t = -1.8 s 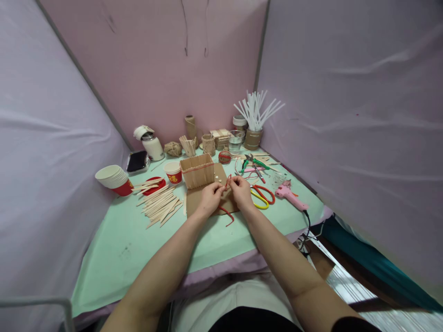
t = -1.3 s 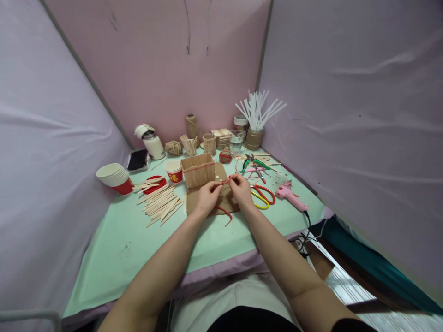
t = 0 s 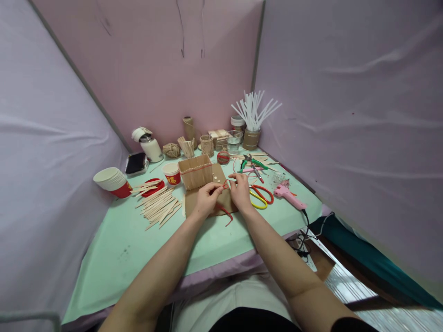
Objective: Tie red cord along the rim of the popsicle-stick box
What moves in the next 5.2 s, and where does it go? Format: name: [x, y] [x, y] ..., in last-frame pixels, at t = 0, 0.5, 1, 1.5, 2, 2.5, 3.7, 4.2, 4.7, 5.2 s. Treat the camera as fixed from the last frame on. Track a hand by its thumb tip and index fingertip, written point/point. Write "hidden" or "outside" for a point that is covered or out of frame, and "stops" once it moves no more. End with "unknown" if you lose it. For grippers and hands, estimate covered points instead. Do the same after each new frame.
right hand: [232, 180]/[229, 177] [223, 182]/[221, 184] unknown

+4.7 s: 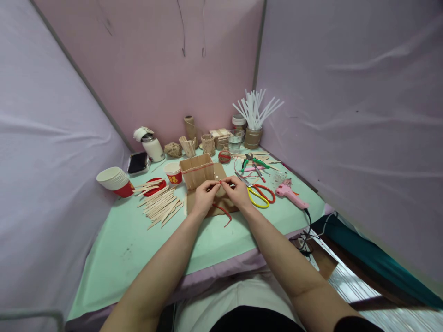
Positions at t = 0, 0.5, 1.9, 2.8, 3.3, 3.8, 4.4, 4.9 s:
left hand: [220, 184]/[221, 184] [219, 185]/[220, 185] [219, 186]/[219, 187] [225, 187]/[224, 192] [222, 185]/[222, 189] [227, 187]/[225, 192] [222, 187]/[223, 186] [220, 186]/[223, 185]
right hand: [223, 183]/[221, 183] [223, 183]/[222, 185] [220, 186]/[219, 186] [230, 176]/[228, 181] [223, 182]/[223, 182] [229, 178]/[232, 183] [227, 180]/[225, 181] [224, 184]/[224, 183]

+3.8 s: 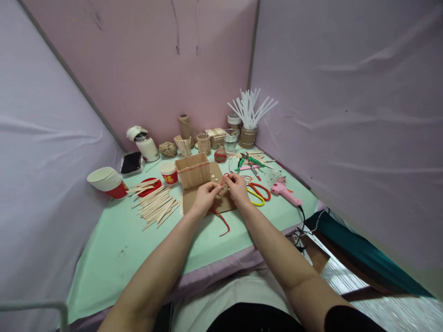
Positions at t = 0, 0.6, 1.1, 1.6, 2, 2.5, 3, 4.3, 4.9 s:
left hand: [223, 187]/[222, 191] [218, 186]/[219, 185] [217, 186]/[219, 185] [218, 185]/[220, 184] [222, 188]/[224, 189] [214, 184]/[216, 184] [216, 186]/[219, 186] stops
right hand: [225, 177]/[228, 182] [223, 179]/[221, 181] [220, 183]/[220, 182] [224, 178]/[219, 178] [232, 176]/[229, 179] [220, 186]/[217, 178] [219, 181]/[219, 183] stops

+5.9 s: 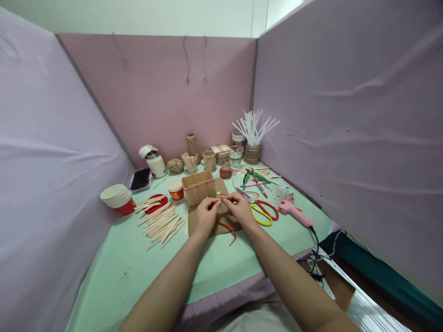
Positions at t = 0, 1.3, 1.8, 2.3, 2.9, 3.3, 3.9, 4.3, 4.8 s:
red braided cord: [223, 224] [218, 225] [219, 228] [221, 231] [222, 236] [220, 231] stops
left hand: [220, 201]/[222, 202] [221, 201]/[221, 203] [223, 201]/[222, 203] [225, 202]/[224, 207] [229, 204]/[225, 211] [224, 202]/[224, 203] [226, 205]/[226, 204] [225, 202]/[226, 202] [220, 199]/[223, 201]
right hand: [224, 198]/[223, 200] [222, 199]/[221, 201] [221, 201]/[223, 201] [228, 194]/[229, 198] [228, 195]/[232, 202] [226, 194]/[229, 201] [226, 195]/[229, 202] [227, 195]/[227, 198] [225, 197]/[225, 200]

